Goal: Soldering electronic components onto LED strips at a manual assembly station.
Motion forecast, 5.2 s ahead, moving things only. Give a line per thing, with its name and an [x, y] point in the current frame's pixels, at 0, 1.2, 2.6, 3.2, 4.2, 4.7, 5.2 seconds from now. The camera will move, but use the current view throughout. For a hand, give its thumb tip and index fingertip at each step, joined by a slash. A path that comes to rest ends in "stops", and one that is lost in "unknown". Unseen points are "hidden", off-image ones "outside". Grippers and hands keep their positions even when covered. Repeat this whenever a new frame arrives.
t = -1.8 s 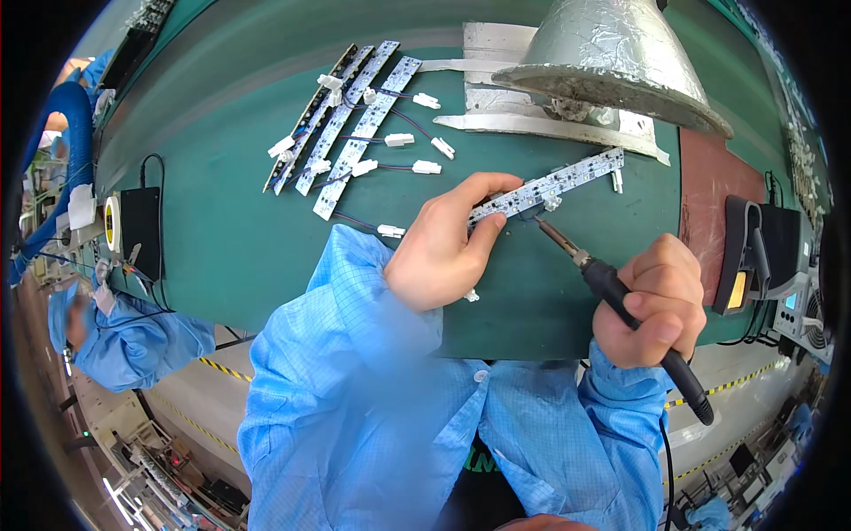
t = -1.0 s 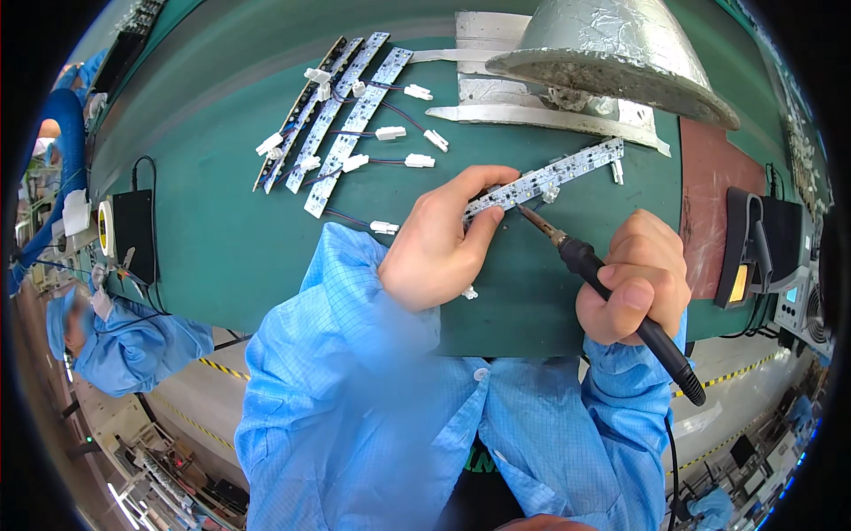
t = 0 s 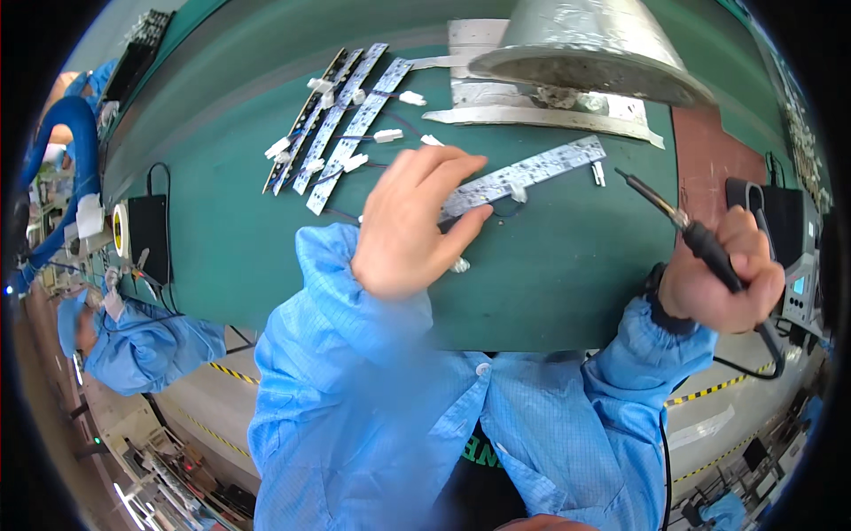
black-handled soldering iron: [709, 251] [687, 227] [688, 223] [685, 221] [581, 262] [578, 267] [565, 272]
LED circuit strip with white connectors: [516, 177] [527, 167] [527, 167] [527, 167] [533, 216] stops
left hand: [480, 211]/[482, 169] [482, 221]/[482, 213] [503, 246]/[513, 234] [493, 241]/[504, 233] [499, 284]/[507, 251] [472, 264]/[480, 254] [471, 285]/[479, 284]
right hand: [771, 280]/[734, 265] [753, 232]/[715, 239] [752, 224]/[717, 233] [750, 225]/[715, 232] [530, 283]/[577, 260] [523, 294]/[571, 278] [511, 298]/[556, 289]

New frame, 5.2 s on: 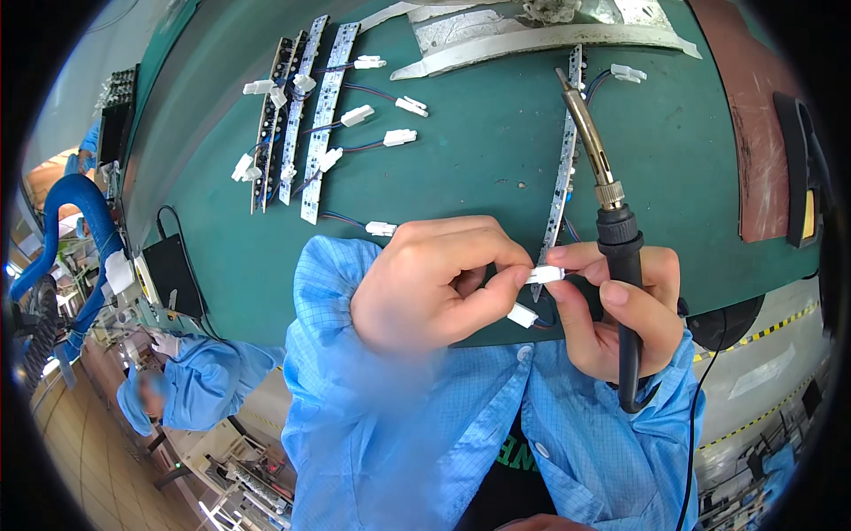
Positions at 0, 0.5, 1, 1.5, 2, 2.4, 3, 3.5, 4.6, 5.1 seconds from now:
black-handled soldering iron: [620, 243] [610, 246] [604, 249] [611, 253] [612, 256] [615, 257] [625, 259] [627, 262] [647, 250] [670, 244]
LED circuit strip with white connectors: [564, 175] [560, 178] [558, 180] [563, 182] [567, 183] [569, 185] [573, 185] [573, 186] [575, 185] [583, 191]
left hand: [502, 270]/[512, 268] [499, 274]/[516, 270] [495, 272]/[512, 268] [513, 276]/[514, 275] [522, 276]/[519, 279] [520, 280]/[520, 276] [520, 278]/[523, 213] [527, 288]/[527, 225] [514, 275]/[533, 218] [540, 258]/[544, 218]
right hand: [555, 280]/[609, 278] [552, 284]/[591, 286] [546, 287]/[582, 294] [550, 290]/[590, 298] [550, 294]/[593, 300] [554, 299]/[575, 301] [563, 317]/[599, 303] [557, 297]/[607, 308] [566, 287]/[635, 301] [576, 293]/[666, 295]

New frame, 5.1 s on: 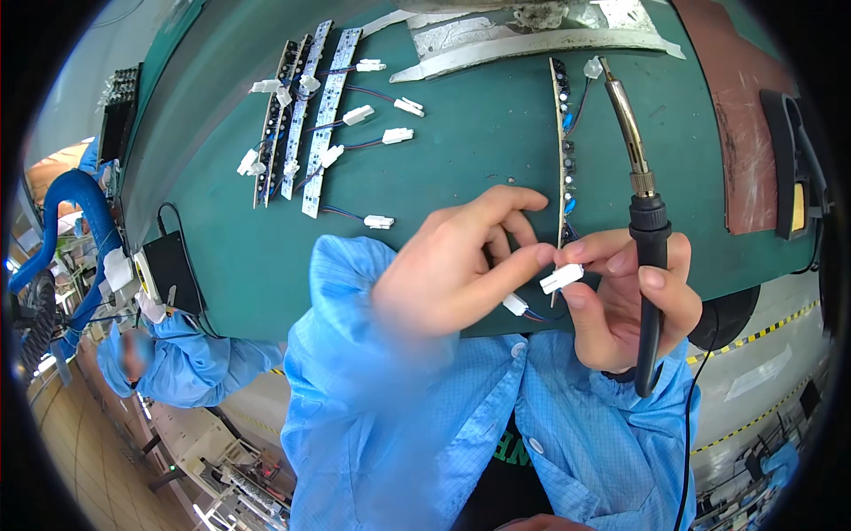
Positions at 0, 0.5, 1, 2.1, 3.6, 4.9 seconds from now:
black-handled soldering iron: [649, 227] [687, 254] [764, 296] [643, 202] [715, 171] [765, 158]
LED circuit strip with white connectors: [565, 182] [609, 208] [525, 147] [515, 144] [513, 145] [515, 134]
left hand: [528, 249]/[532, 211] [605, 237]/[599, 216] [510, 181]/[501, 136] [475, 180]/[485, 134] [483, 183]/[485, 134] [480, 173]/[475, 128]
right hand: [562, 279]/[646, 272] [625, 316]/[705, 295] [743, 386]/[779, 318] [707, 247]/[658, 203] [768, 161]/[721, 171] unknown

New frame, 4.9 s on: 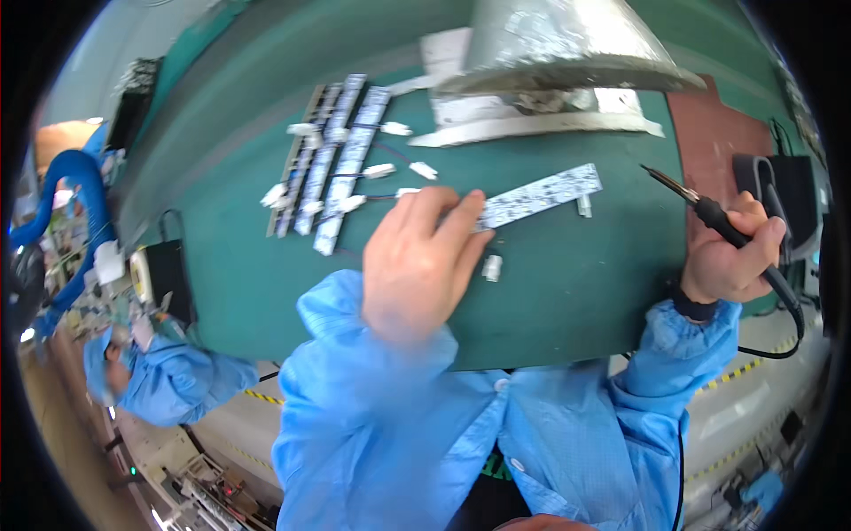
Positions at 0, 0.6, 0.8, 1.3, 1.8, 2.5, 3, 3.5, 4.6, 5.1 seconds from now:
black-handled soldering iron: [722, 223] [718, 215] [718, 211] [724, 214] [721, 208] stops
LED circuit strip with white connectors: [509, 207] [471, 225] [481, 228] [487, 207] [479, 206] [467, 223] [303, 175] [296, 172] hidden hidden
bunch of wired LED circuit strips: [324, 157] [324, 157] [324, 157] [324, 157] [324, 157] [324, 157] [324, 157] [324, 157] [333, 102] outside
left hand: [477, 236]/[478, 200] [416, 285]/[428, 263] [445, 246]/[443, 222] [513, 224]/[511, 183] [520, 203]/[512, 203] [464, 247]/[449, 208] [298, 247]/[290, 219] [284, 227]/[281, 178] [357, 143]/[318, 103] outside
right hand: [779, 223]/[737, 226] [764, 200]/[730, 205] [761, 197]/[725, 202] [762, 196]/[725, 196] [763, 194]/[726, 193] [762, 188]/[729, 190] [761, 189]/[733, 194] [759, 187]/[728, 193] [760, 186]/[727, 196] [754, 187]/[722, 200]

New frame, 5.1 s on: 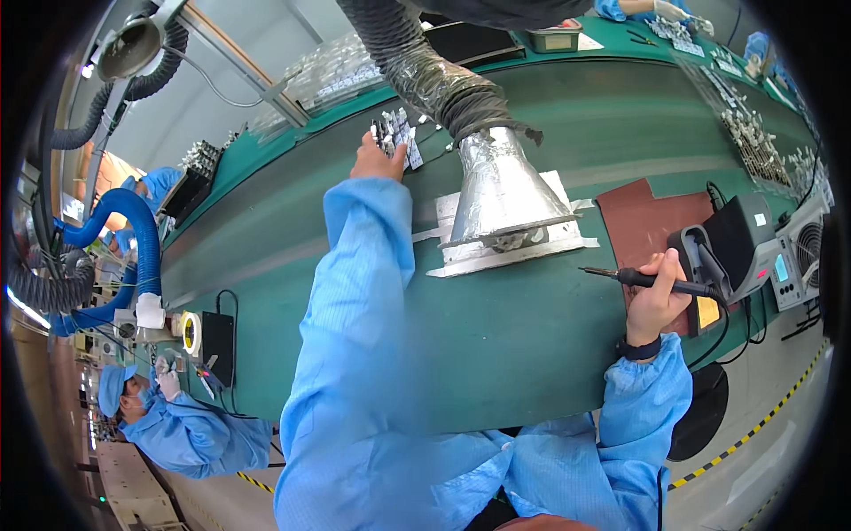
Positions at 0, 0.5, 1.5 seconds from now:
black-handled soldering iron: [645, 280] [656, 276] [686, 320]
bunch of wired LED circuit strips: [396, 137] [357, 216] [357, 216]
left hand: [403, 148]/[370, 135] [277, 464]/[256, 442] outside
right hand: [672, 253]/[648, 273] [684, 250]/[657, 271] [697, 286]/[678, 314]

